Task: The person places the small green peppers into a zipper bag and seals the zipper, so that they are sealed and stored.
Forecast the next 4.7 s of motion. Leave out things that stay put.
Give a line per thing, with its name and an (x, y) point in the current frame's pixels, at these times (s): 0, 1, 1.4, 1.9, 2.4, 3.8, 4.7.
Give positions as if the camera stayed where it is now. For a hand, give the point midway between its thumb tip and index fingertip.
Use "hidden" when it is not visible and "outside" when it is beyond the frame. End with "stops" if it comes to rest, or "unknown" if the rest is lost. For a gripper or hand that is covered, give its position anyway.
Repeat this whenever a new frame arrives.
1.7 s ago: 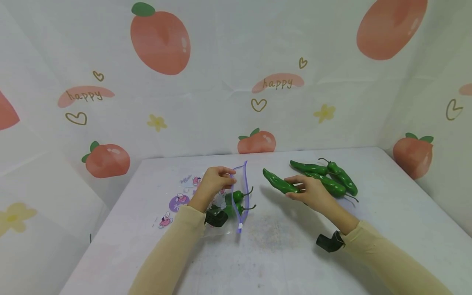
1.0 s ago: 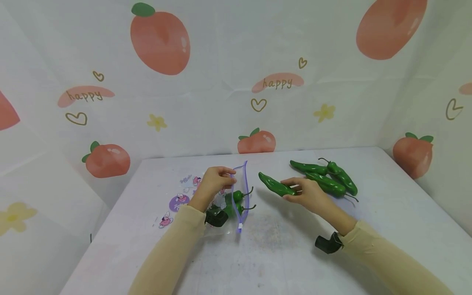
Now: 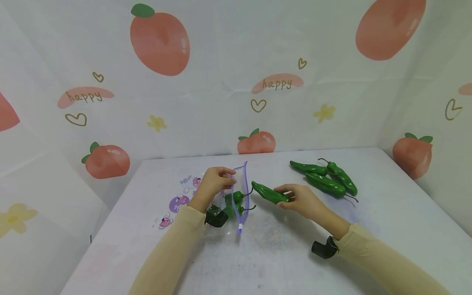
green pepper: (271, 195) (267, 200) (263, 204) (262, 205) (260, 205) (254, 206) (250, 205)
right hand: (275, 200) (271, 205) (268, 209) (266, 209) (264, 210) (263, 209) (262, 206)

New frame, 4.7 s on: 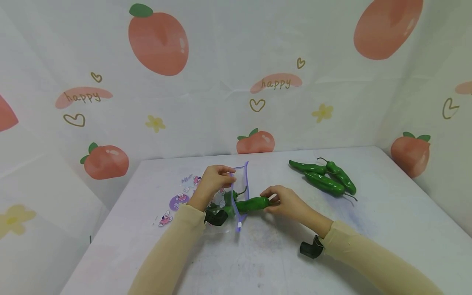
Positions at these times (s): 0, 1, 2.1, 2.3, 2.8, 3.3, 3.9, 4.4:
green pepper: (249, 205) (245, 206) (241, 205) (239, 205) (237, 205) (234, 206) (232, 208) (230, 208)
right hand: (261, 206) (260, 205) (254, 204) (253, 204) (250, 205) (246, 206) (243, 209) (242, 210)

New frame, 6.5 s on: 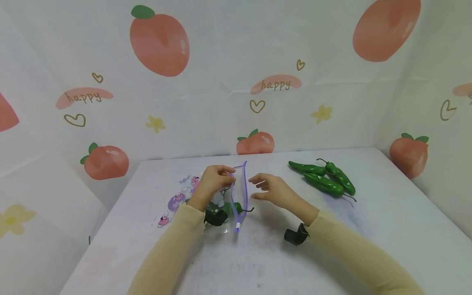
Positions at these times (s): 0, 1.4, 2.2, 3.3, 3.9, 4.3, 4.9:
right hand: (248, 191) (281, 166) (302, 161) (325, 160) (326, 172) (326, 177) (325, 180)

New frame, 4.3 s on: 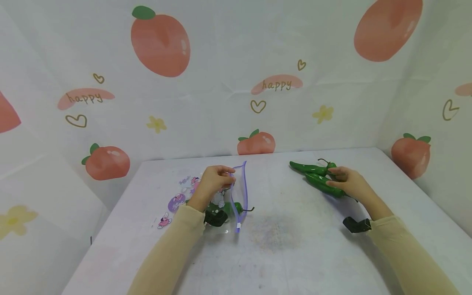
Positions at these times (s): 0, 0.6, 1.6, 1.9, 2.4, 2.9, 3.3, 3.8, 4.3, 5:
green pepper: (325, 185) (324, 185) (323, 185) (324, 185) (324, 185) (323, 185) (321, 184) (319, 183) (317, 182) (309, 181)

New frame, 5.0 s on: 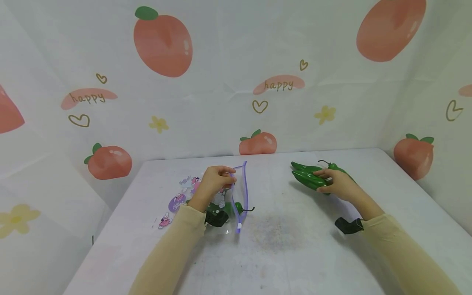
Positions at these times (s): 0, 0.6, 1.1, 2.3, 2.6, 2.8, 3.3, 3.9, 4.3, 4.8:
green pepper: (311, 181) (306, 182) (302, 182) (285, 185) (282, 186) (280, 188) (274, 190) (269, 194) (265, 198) (261, 204)
right hand: (315, 183) (308, 183) (305, 184) (289, 187) (286, 189) (284, 190) (278, 193) (272, 196) (268, 200) (265, 206)

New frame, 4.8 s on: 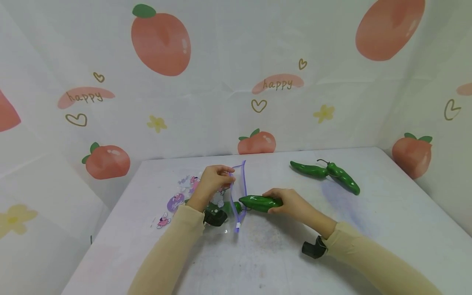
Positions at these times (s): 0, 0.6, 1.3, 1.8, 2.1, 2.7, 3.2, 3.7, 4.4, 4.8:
green pepper: (260, 203) (256, 204) (253, 206) (251, 205) (250, 204) (248, 204) (246, 204) (244, 203) stops
right hand: (264, 205) (260, 207) (257, 209) (257, 207) (257, 208) (255, 207) (255, 207) (256, 205) stops

